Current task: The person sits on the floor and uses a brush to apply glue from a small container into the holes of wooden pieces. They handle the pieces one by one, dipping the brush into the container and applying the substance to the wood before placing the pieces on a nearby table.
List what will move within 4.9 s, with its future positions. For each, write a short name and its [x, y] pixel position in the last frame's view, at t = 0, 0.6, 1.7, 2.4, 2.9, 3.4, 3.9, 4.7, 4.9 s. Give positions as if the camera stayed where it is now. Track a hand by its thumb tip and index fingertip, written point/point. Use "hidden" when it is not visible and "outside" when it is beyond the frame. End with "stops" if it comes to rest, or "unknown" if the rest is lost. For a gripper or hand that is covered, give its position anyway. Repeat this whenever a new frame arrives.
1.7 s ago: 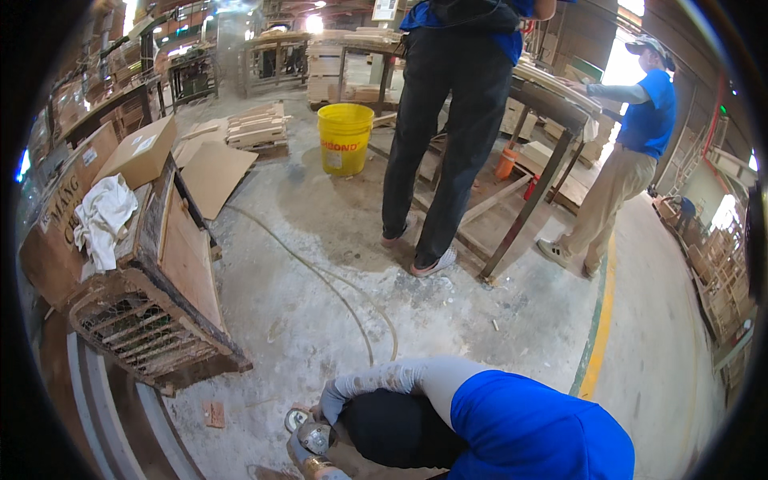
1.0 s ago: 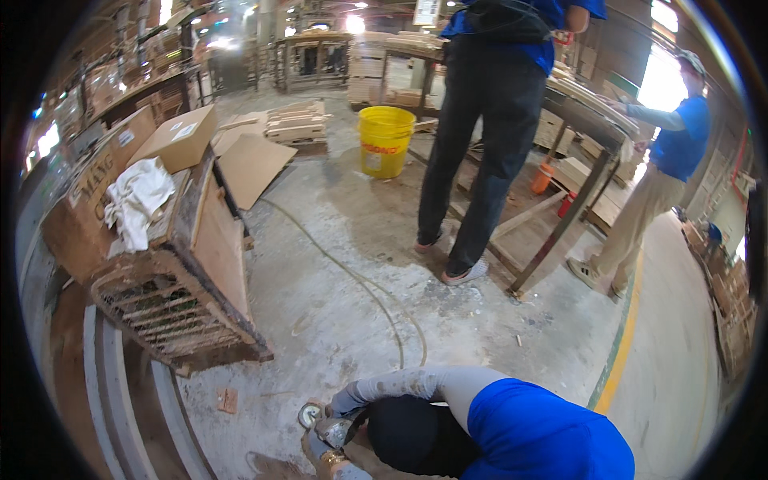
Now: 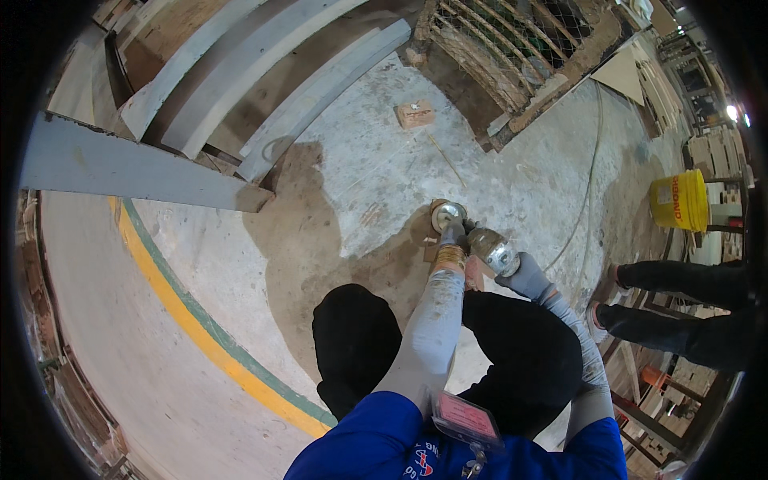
metal glue can on brown board: [448, 216] [448, 216] [448, 216] [448, 216] [448, 216] [441, 207] [461, 159] hidden hidden
silver pneumatic drill: [493, 251] [508, 245] [525, 226] [509, 209] stops
thin wooden glue stick: [449, 163] [449, 163] [449, 163] [455, 146] [469, 185] [471, 209] [572, 252] hidden hidden
metal drill bit: hidden hidden [419, 155] [434, 121] [417, 142] [417, 142] hidden hidden hidden
left hand: [461, 217]/[469, 217] [469, 212]/[478, 211] [421, 169]/[424, 174] [418, 142]/[409, 145] [411, 216]/[411, 212] [416, 211]/[416, 205] [443, 213]/[440, 204] unknown
right hand: [496, 276]/[498, 266] [504, 277]/[507, 269] [535, 241]/[540, 226] [460, 168]/[464, 165] [465, 221]/[465, 217] [446, 224]/[438, 229] [539, 281]/[546, 260] outside outside

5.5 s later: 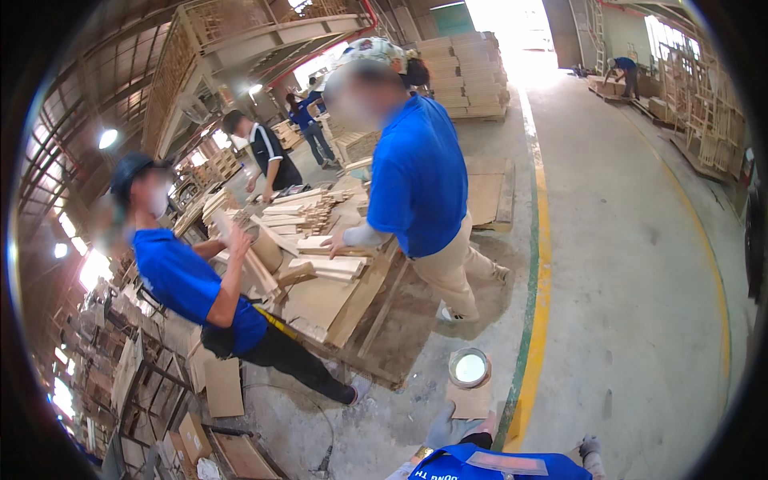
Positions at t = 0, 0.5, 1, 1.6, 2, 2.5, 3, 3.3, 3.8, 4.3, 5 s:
metal glue can on brown board: [469, 370] [551, 221] [515, 161] [481, 135] [480, 119] [472, 104] [448, 111] [428, 109] [406, 111] [356, 138] [293, 168]
left hand: [454, 401]/[469, 393] [545, 264]/[549, 260] [524, 186]/[530, 183] [491, 148]/[491, 147] [488, 129]/[488, 129] [480, 113]/[479, 115] [462, 116]/[462, 117] [439, 114]/[437, 115] [418, 114]/[417, 118] [367, 140]/[365, 145] [298, 174]/[300, 176]
right hand: [580, 435]/[584, 437] [609, 356]/[607, 362] [587, 195]/[588, 199] [552, 160]/[553, 164] [515, 125]/[515, 126] [528, 126]/[529, 128] [466, 118]/[467, 119] [454, 117]/[454, 118] [389, 115]/[389, 116] [353, 133]/[351, 134] [306, 162]/[306, 163]

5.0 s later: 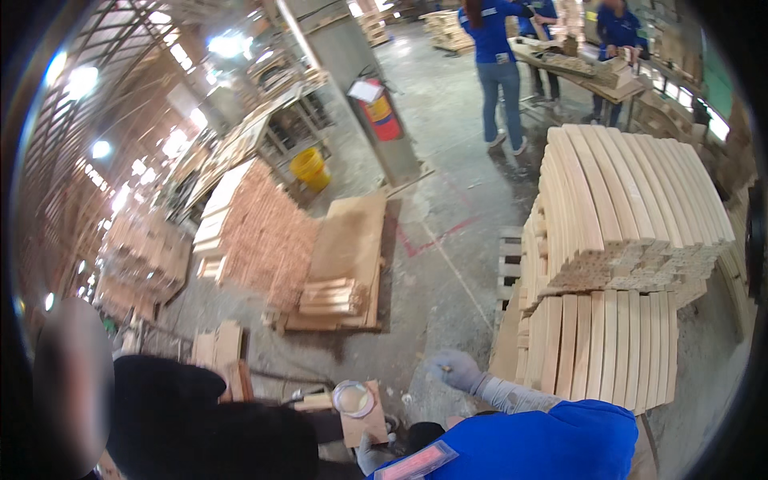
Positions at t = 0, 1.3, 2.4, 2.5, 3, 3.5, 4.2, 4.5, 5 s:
metal glue can on brown board: [354, 401] [433, 73] [401, 40] [397, 41] [373, 39] [361, 35] [339, 41] [328, 44] [310, 51]
thin wooden glue stick: hidden [434, 60] [406, 29] [406, 31] [379, 29] [365, 29] [340, 34] [329, 37] [311, 44]
left hand: [362, 432]/[374, 422] [422, 78]/[425, 81] [397, 43]/[398, 45] [393, 43]/[394, 45] [372, 40]/[371, 42] [359, 37]/[359, 38] [337, 43]/[337, 44] [327, 44]/[327, 46] [310, 51]/[309, 53]
right hand: [431, 368]/[431, 364] [434, 61]/[435, 60] [406, 29]/[405, 29] [404, 31]/[404, 31] [379, 29]/[379, 29] [365, 29]/[365, 29] [340, 34]/[340, 34] [329, 37]/[329, 37] [310, 44]/[311, 45]

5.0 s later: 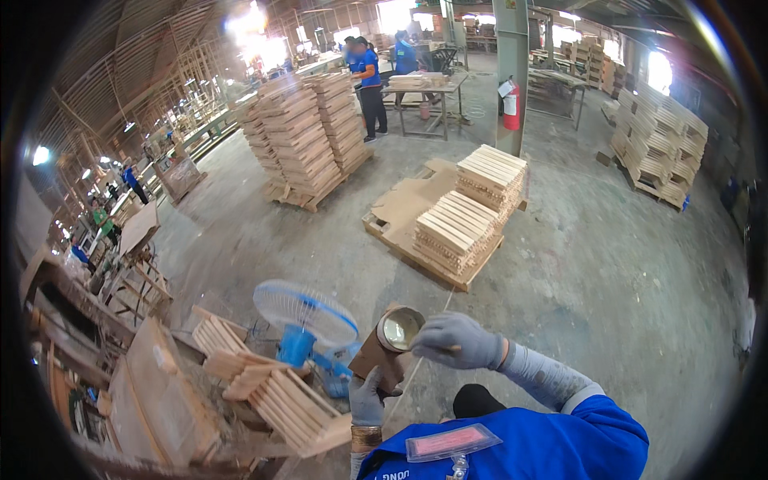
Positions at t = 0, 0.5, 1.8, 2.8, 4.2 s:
metal glue can on brown board: [400, 331] [315, 222] [332, 106] [366, 81] [334, 81]
thin wooden glue stick: [432, 347] [331, 187] [330, 91] [366, 69] [338, 72]
left hand: [378, 370]/[377, 359] [311, 248]/[312, 251] [319, 111]/[322, 112] [359, 84]/[360, 86] [332, 84]/[331, 86]
right hand: [421, 353]/[424, 349] [327, 195]/[328, 196] [330, 93]/[331, 94] [366, 71]/[366, 71] [339, 73]/[339, 74]

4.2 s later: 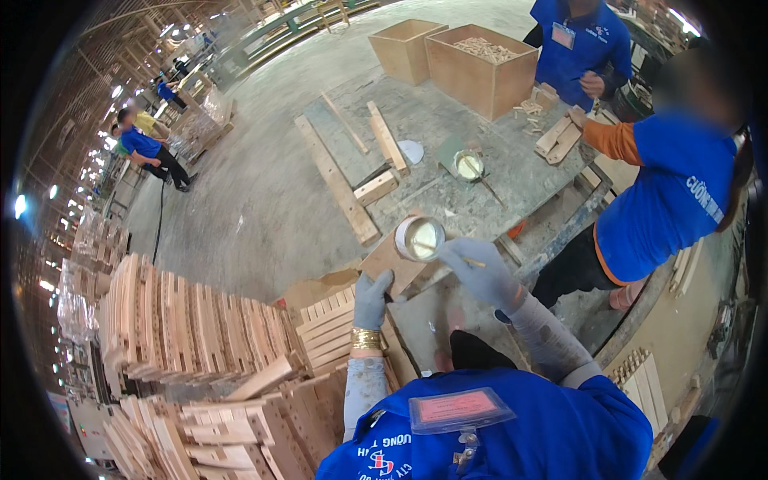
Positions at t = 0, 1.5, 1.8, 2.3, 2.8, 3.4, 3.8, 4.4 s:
thin wooden glue stick: [446, 253] [449, 200] [449, 200] hidden hidden hidden hidden hidden
white glue cup on green board: [468, 167] [422, 132] [334, 127] [332, 121] [336, 121] [298, 122] [236, 150] [221, 106]
dark-handled glue brush: [490, 190] [528, 209] [505, 177] [353, 142] [370, 129] [384, 122] [339, 112] [334, 86]
left hand: [390, 274]/[390, 262] [405, 140]/[406, 142] [345, 161]/[343, 166] [341, 158]/[322, 145] [346, 147]/[333, 138] [305, 161]/[296, 157] [242, 182]/[244, 180] [230, 136]/[232, 134]
right hand: [452, 257]/[449, 257] [530, 228]/[533, 224] [506, 203]/[509, 196] [362, 148]/[366, 151] [372, 144]/[375, 150] [386, 139]/[388, 145] [353, 121]/[357, 125] [326, 95]/[326, 100]

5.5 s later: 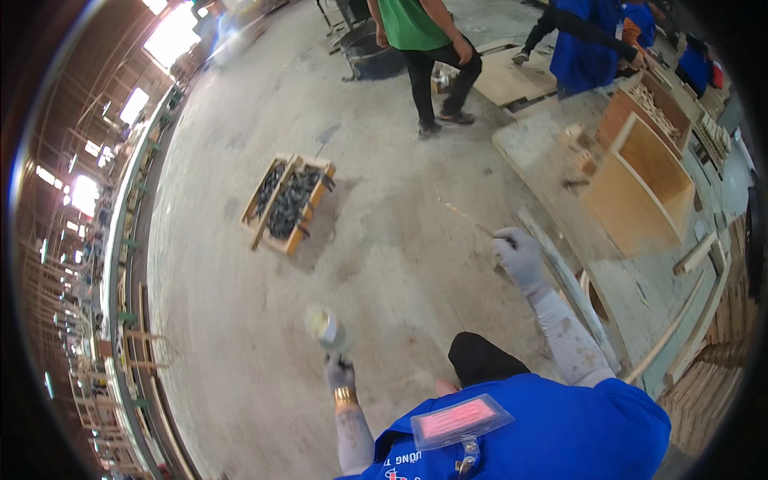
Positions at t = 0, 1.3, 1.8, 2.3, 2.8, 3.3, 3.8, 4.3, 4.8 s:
white glue cup on green board: [324, 326] [402, 69] [413, 69] hidden hidden hidden hidden hidden hidden
dark-handled glue brush: [472, 221] [423, 57] hidden hidden hidden hidden hidden hidden hidden
left hand: [340, 352]/[336, 349] [404, 87]/[404, 90] [407, 92]/[408, 95] [407, 85]/[408, 90] [422, 209]/[427, 218] [562, 458]/[562, 459] [657, 418]/[658, 412] [706, 366]/[707, 355] [719, 273]/[712, 265]
right hand: [500, 241]/[499, 238] [424, 55]/[425, 55] [429, 87]/[433, 87] [341, 163]/[342, 167] [367, 284]/[371, 283] [419, 452]/[420, 452] [657, 435]/[655, 433] [677, 390]/[675, 394] [745, 266]/[744, 261]

